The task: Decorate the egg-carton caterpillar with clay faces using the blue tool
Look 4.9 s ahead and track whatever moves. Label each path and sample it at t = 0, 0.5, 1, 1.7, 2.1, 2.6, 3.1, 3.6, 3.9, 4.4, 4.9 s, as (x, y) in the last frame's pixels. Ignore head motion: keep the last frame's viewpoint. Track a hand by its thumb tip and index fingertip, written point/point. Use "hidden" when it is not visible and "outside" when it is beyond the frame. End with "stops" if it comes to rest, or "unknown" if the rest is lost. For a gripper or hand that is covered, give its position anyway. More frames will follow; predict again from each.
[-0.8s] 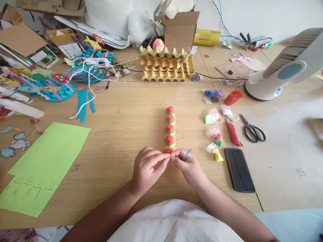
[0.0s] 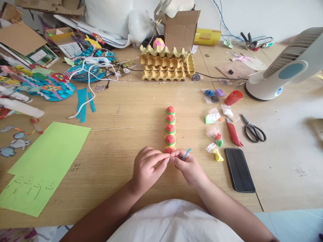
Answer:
blue clay sculpting tool: (186, 154) (186, 154) (187, 153) (186, 155) (185, 154) (192, 147) (194, 133) (189, 137) stops
left hand: (166, 154)/(171, 154) (166, 155)/(171, 154) (167, 155)/(172, 153) (168, 155)/(170, 155) (167, 153)/(168, 156) (165, 147)/(165, 148) (167, 142)/(168, 143) (167, 139)/(168, 140) stops
right hand: (171, 154)/(171, 156) (172, 155)/(172, 156) (172, 154)/(173, 157) (171, 154)/(171, 156) (170, 154)/(171, 155) (180, 143)/(178, 147) (185, 126)/(182, 133) (182, 128)/(179, 137) stops

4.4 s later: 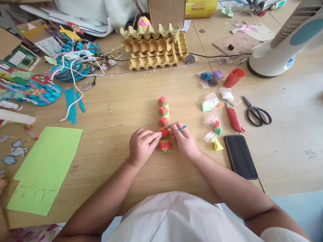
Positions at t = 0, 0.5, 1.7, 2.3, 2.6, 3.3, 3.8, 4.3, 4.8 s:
blue clay sculpting tool: (182, 128) (182, 128) (182, 128) (183, 128) (184, 127) (185, 137) (182, 142) (181, 144) (181, 146)
left hand: (160, 133)/(162, 131) (160, 133)/(161, 133) (161, 133)/(161, 134) (159, 132)/(160, 130) (162, 132)/(162, 130) (162, 142)/(163, 139) (161, 144)/(164, 143) (163, 144)/(164, 142) (162, 144)/(163, 140)
right hand: (173, 120)/(172, 130) (174, 120)/(172, 130) (173, 121)/(172, 130) (174, 121)/(172, 129) (175, 120)/(173, 127) (167, 135)/(166, 140) (163, 144)/(162, 149) (162, 146)/(161, 150) (161, 148)/(160, 149)

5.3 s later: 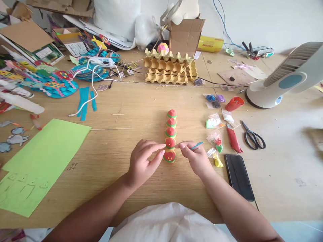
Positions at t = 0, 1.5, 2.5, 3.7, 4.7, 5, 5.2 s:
blue clay sculpting tool: (196, 146) (187, 156) (194, 147) (193, 148) (189, 154) stops
left hand: (162, 148)/(166, 144) (171, 154)/(172, 153) (167, 151)/(172, 148) (166, 152)/(171, 148) (167, 153)/(171, 152) (165, 150)/(170, 148) (166, 149)/(169, 148)
right hand: (181, 141)/(177, 146) (171, 153)/(172, 163) (178, 146)/(176, 153) (178, 147)/(176, 152) (169, 156)/(169, 155) (172, 151)/(171, 155) (171, 152)/(171, 156)

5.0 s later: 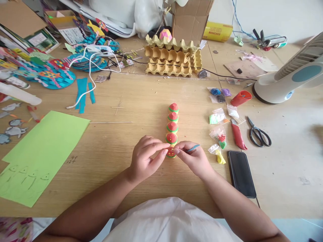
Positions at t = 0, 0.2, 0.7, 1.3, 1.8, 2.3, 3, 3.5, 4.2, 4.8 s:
blue clay sculpting tool: (193, 148) (192, 149) (191, 150) (191, 149) (192, 148) (191, 148) (192, 147) (194, 143) (188, 139) (184, 137)
left hand: (167, 146)/(171, 144) (168, 144)/(171, 143) (171, 150)/(172, 147) (172, 150)/(174, 149) (171, 149)/(174, 149) (171, 149)/(174, 149) (170, 148)/(173, 148) (169, 144)/(171, 143) (168, 140)/(173, 132) (169, 138)/(174, 132)
right hand: (174, 147)/(173, 151) (173, 148)/(172, 151) (173, 149)/(172, 151) (172, 151)/(171, 153) (173, 150)/(171, 151) (172, 152)/(172, 152) (174, 148)/(174, 150) (178, 143)/(179, 145) (176, 138)/(176, 141) (176, 139)/(179, 143)

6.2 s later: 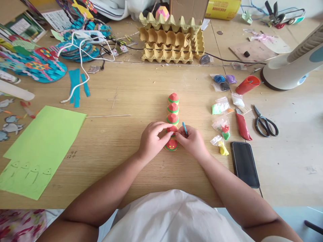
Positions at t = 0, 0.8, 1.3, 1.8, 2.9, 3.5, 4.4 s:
left hand: (172, 128)/(174, 124) (171, 128)/(174, 124) (171, 128)/(174, 123) (171, 128)/(174, 124) (170, 128)/(173, 124) (169, 128)/(172, 124) (173, 136)/(174, 132)

